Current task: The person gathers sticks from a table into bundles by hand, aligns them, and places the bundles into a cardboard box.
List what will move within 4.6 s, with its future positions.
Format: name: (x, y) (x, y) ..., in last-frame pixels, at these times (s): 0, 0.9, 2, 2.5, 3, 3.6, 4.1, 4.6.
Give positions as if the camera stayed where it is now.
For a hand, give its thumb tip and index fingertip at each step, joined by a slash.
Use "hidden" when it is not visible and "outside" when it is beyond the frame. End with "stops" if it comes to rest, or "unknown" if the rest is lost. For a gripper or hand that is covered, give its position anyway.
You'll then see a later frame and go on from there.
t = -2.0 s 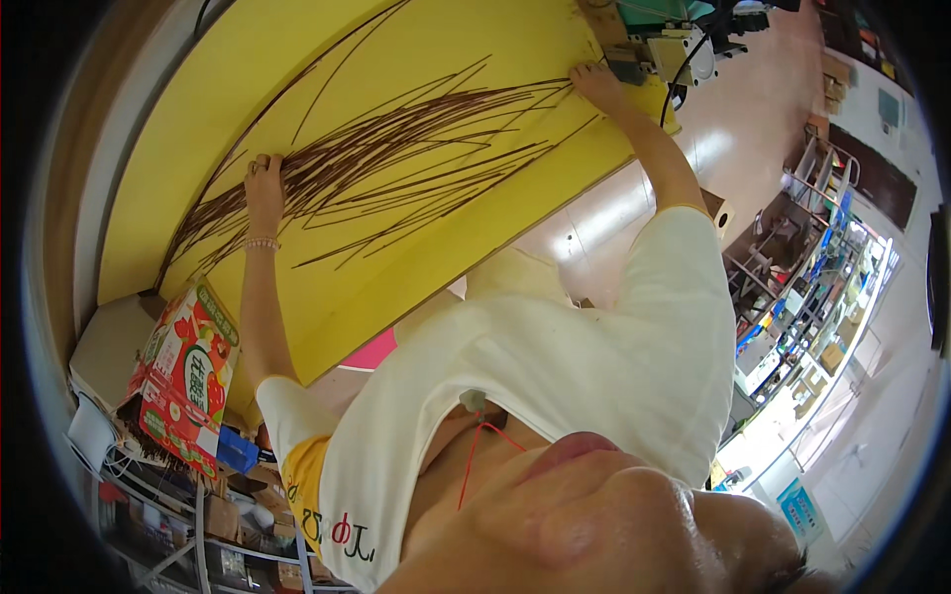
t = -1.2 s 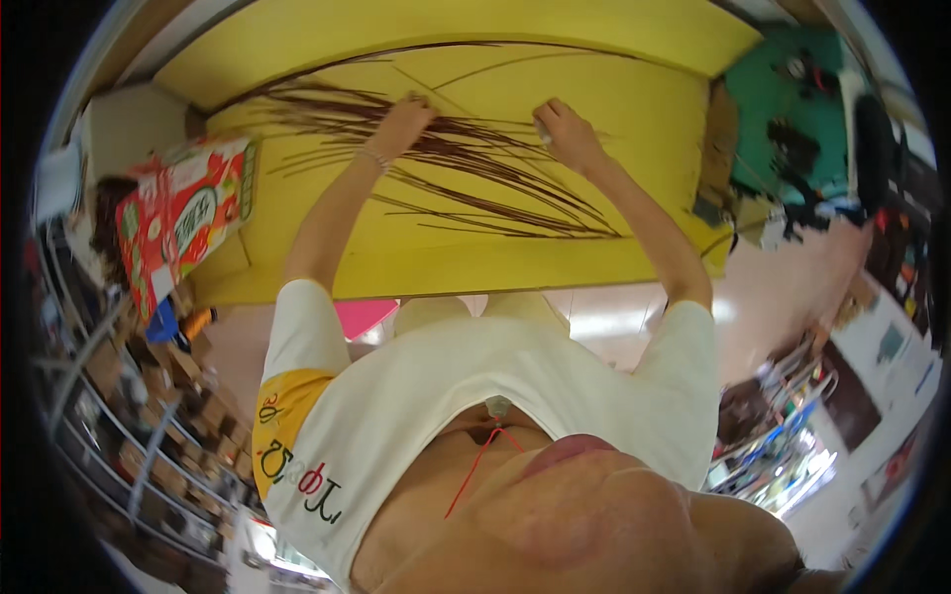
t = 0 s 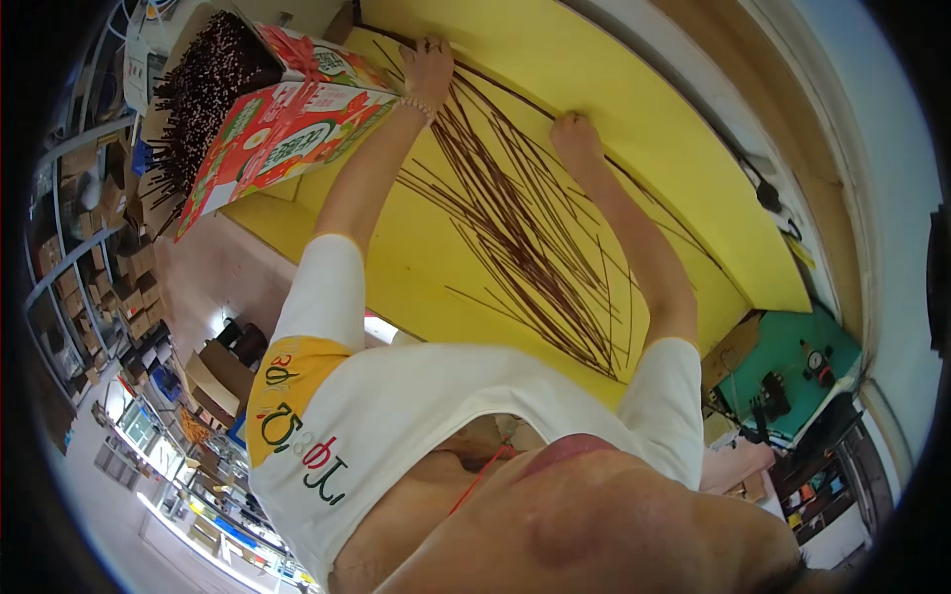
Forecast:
large bundle of brown sticks: (498, 215) (499, 210) (517, 243) (526, 256) (519, 248) (527, 251) (514, 246) (507, 226)
left hand: (435, 75)/(437, 42) (468, 83)/(496, 70) (480, 152)/(498, 147) (495, 194)/(515, 187) (455, 148)/(478, 138) (454, 133)/(473, 132) (510, 192)/(518, 183) (551, 305)/(566, 297)
right hand: (570, 140)/(569, 129) (597, 162)/(592, 146) (641, 221)/(645, 204) (646, 198)/(650, 185) (667, 316)/(669, 299) (619, 202)/(619, 187) (565, 229)/(561, 213) (552, 175)/(557, 160)

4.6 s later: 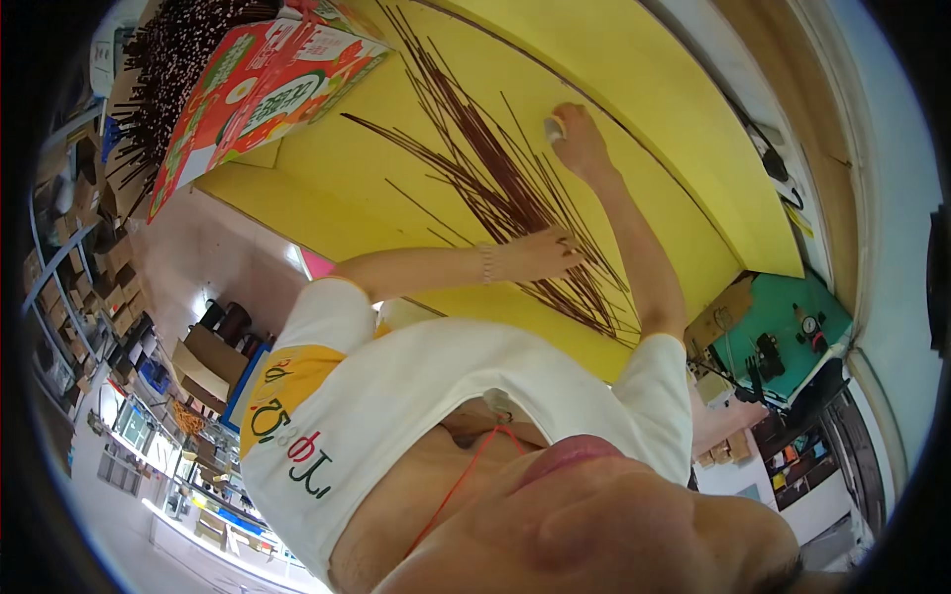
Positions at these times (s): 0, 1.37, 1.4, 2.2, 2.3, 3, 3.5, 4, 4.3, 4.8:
large bundle of brown sticks: (505, 186) (505, 233) (505, 233) (512, 259) (509, 262) (528, 271) (530, 273) (519, 267) (511, 263) (505, 257)
left hand: (552, 266)/(567, 257) (452, 162)/(471, 160) (459, 174)/(477, 173) (387, 168)/(410, 159) (384, 183)/(406, 175) (420, 217)/(441, 211) (445, 226)/(470, 212) (455, 237)/(473, 230) (461, 239)/(475, 233) (475, 204)/(484, 197)
right hand: (553, 134)/(557, 119) (520, 266)/(535, 246) (520, 266)/(535, 246) (505, 268)/(516, 247) (506, 271)/(515, 250) (625, 321)/(630, 306) (637, 343)/(640, 339) (645, 292)/(654, 287) (607, 291)/(615, 285) (601, 309)/(603, 305)

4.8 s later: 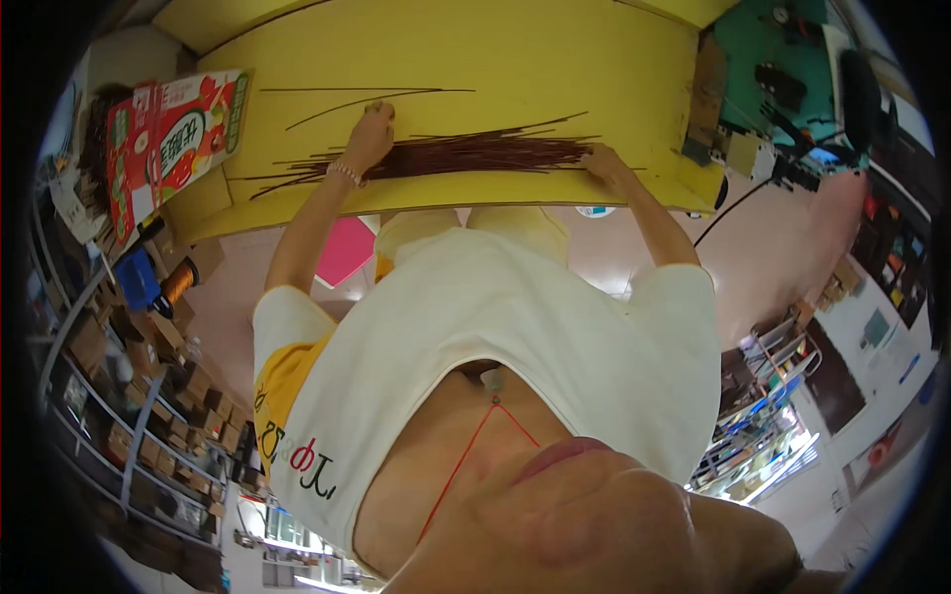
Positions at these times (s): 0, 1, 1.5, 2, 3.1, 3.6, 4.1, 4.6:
large bundle of brown sticks: (446, 154) (441, 167) (431, 167) (432, 148) (443, 51) (437, 57) (446, 61) (444, 71)
left hand: (381, 127)/(385, 117) (410, 179)/(412, 162) (414, 184)/(405, 181) (413, 160)/(407, 149) outside outside/(456, 3) outside outside/(457, 23)
right hand: (584, 152)/(588, 150) (484, 138)/(477, 126) (458, 175)/(460, 170) (439, 160)/(441, 152) (423, 42)/(421, 17) (416, 49)/(420, 34) (461, 10)/(437, 1) (444, 95)/(443, 73)

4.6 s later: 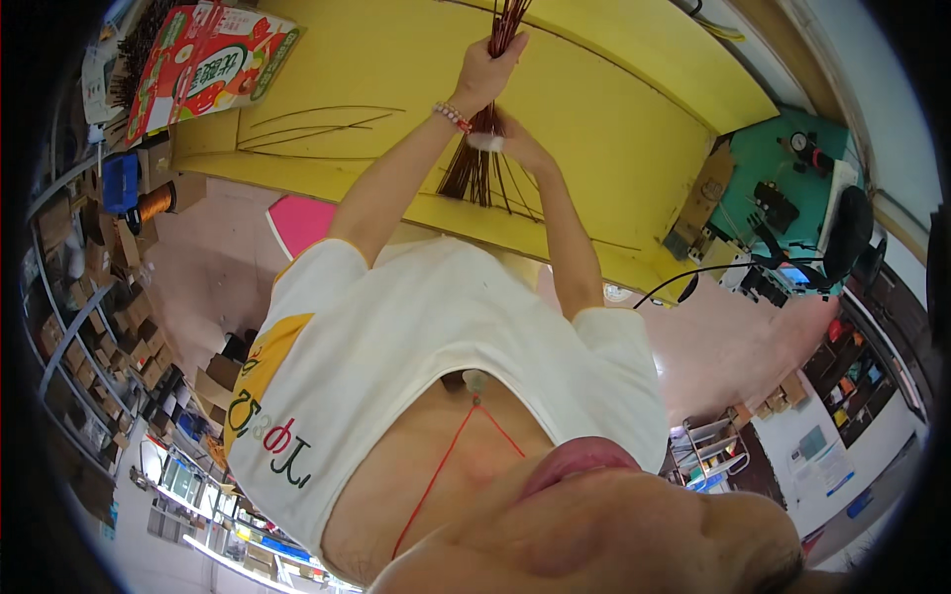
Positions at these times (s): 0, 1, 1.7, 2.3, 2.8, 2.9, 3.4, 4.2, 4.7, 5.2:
large bundle of brown sticks: (484, 101) (452, 97) (410, 90) (447, 102) (451, 102) (452, 105) (429, 110) (361, 158) (104, 80) hidden
left hand: (528, 40)/(515, 63) (490, 67)/(469, 85) (423, 40)/(418, 63) (491, 80)/(490, 82) (498, 80)/(474, 100) (500, 82)/(475, 101) (454, 34)/(437, 65) (310, 64)/(318, 109) unknown
right hand: (475, 123)/(482, 101) (426, 121)/(427, 124) (433, 168)/(437, 167) outside outside outside/(483, 2) (538, 165)/(540, 153) (363, 185)/(360, 163) (121, 52)/(135, 54) unknown

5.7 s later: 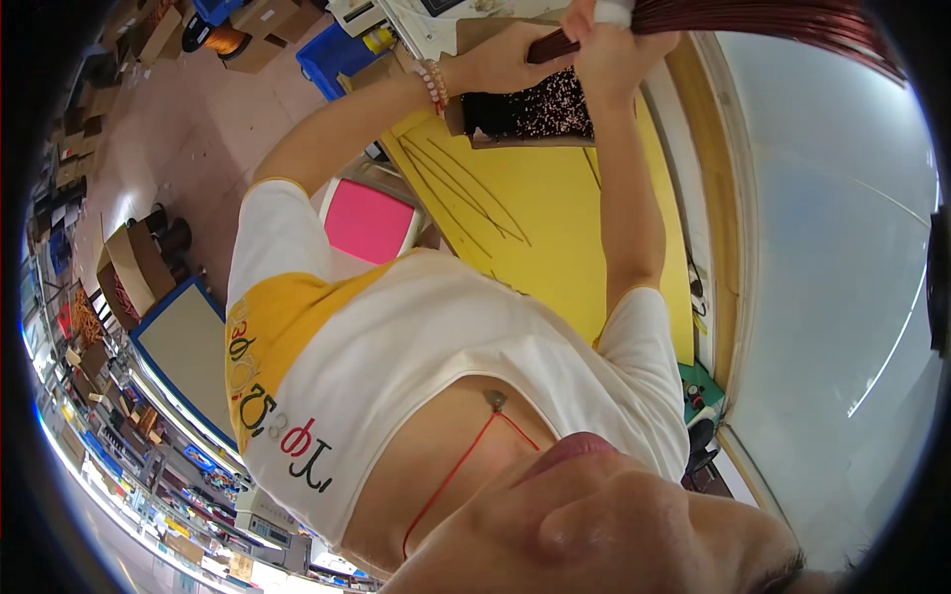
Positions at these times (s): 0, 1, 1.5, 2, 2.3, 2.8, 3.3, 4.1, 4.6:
small bunch of brown sticks: (465, 190) (465, 190) (465, 190) (453, 192) (444, 184) (595, 179) (571, 291) (566, 276) (565, 312)
left hand: (571, 67)/(574, 58) outside (509, 197)/(527, 193) (443, 208)/(473, 194) (438, 188)/(449, 183) (606, 214)/(610, 205) (625, 315)/(624, 319) (663, 347)/(652, 349) (601, 347)/(585, 354)
right hand: outside (536, 39)/(535, 14) (567, 315)/(577, 303) (528, 346)/(540, 328) (524, 326)/(529, 317) (620, 336)/(627, 328) (625, 330)/(625, 321) (574, 379)/(554, 371) (673, 282)/(660, 248)

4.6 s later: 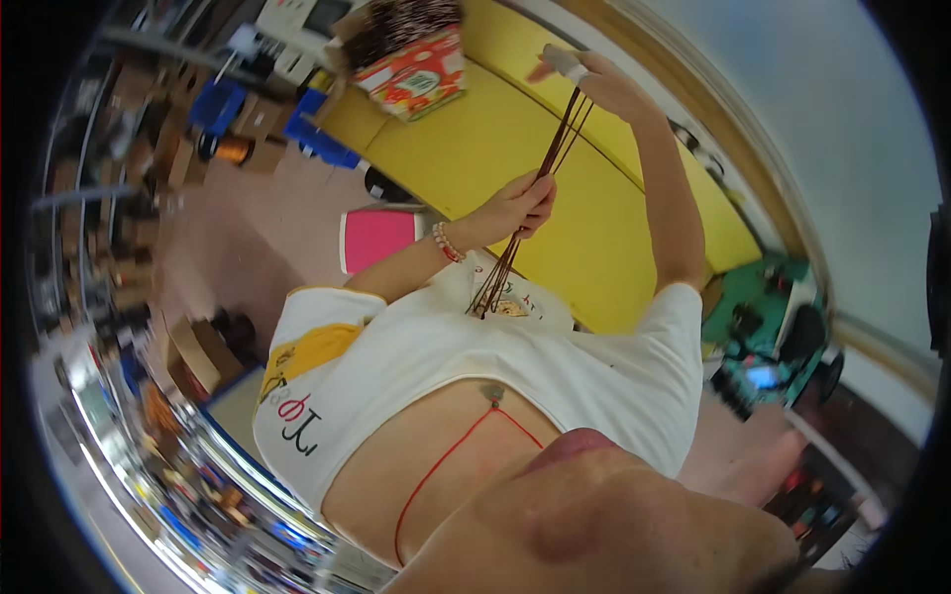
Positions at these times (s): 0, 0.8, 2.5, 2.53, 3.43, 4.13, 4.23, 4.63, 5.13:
small bunch of brown sticks: (532, 198) outside hidden hidden hidden hidden hidden hidden hidden
red printed cardboard box: (409, 62) (409, 62) (451, 90) (452, 87) (426, 75) (433, 71) (435, 66) (425, 64) (425, 64)
left hand: (552, 181)/(545, 204) outside (393, 86)/(384, 104) (391, 81)/(382, 97) (365, 73)/(360, 78) (395, 43)/(394, 31) (390, 49)/(389, 36) (376, 38)/(371, 21) (424, 46)/(421, 33)

